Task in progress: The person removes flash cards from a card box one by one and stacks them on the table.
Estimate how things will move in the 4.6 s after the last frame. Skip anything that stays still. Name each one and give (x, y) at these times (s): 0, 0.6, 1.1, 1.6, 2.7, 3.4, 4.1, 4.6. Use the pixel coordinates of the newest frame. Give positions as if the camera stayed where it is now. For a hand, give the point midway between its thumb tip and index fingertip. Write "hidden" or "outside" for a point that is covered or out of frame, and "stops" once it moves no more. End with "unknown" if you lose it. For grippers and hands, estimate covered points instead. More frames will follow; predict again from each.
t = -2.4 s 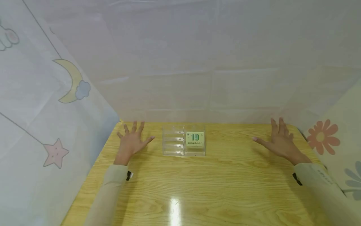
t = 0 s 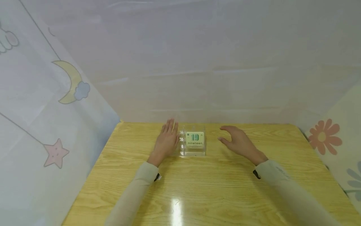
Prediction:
right hand: (223, 135) (211, 134) (203, 135) (201, 137) (198, 139) (196, 140) (196, 138) (195, 136)

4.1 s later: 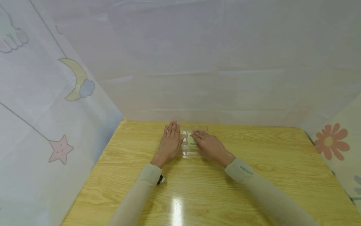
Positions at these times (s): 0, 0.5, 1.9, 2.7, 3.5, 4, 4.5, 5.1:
flash card "19 nineteen": (195, 140) (196, 140) (198, 140) (198, 139) (199, 136) (199, 134) (203, 135) (211, 139)
right hand: (198, 139) (198, 137) (197, 137) (198, 136) (200, 131) (202, 129) (206, 129) (214, 132)

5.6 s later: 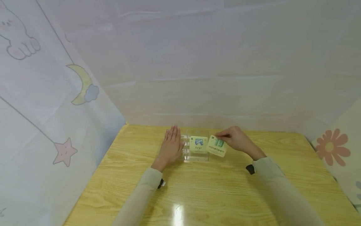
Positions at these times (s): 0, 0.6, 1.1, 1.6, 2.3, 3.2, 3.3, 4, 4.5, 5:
flash card "19 nineteen": (217, 146) (222, 151) (226, 154) (228, 157) (229, 160) (227, 160) stops
right hand: (221, 138) (227, 142) (230, 146) (231, 149) (231, 151) (229, 152) (229, 152) (228, 151) (228, 151) (225, 147)

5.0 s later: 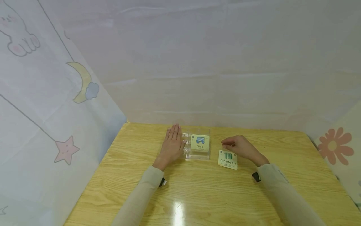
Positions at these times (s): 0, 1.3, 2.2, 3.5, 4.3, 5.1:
right hand: (227, 146) (219, 145) (215, 145) (203, 147) (202, 144) (201, 143)

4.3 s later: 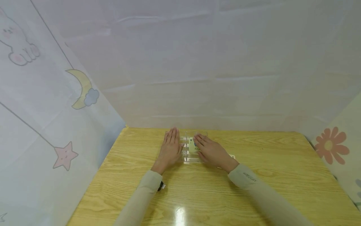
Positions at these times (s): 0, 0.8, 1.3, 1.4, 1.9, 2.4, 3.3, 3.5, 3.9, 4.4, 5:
right hand: (200, 147) (199, 145) (200, 145) (199, 145) (199, 143) (197, 144) (197, 144) (198, 144) (196, 144) (198, 143) (200, 139)

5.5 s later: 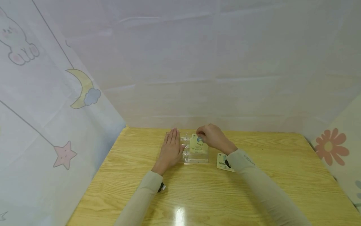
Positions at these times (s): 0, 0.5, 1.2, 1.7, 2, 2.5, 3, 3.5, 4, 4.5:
flash card "first": (199, 142) (201, 139) (205, 142) (211, 145) (215, 147) (221, 153) (226, 156) (227, 159) stops
right hand: (201, 136) (203, 133) (207, 134) (213, 136) (217, 138) (223, 143) (228, 146) (229, 150) stops

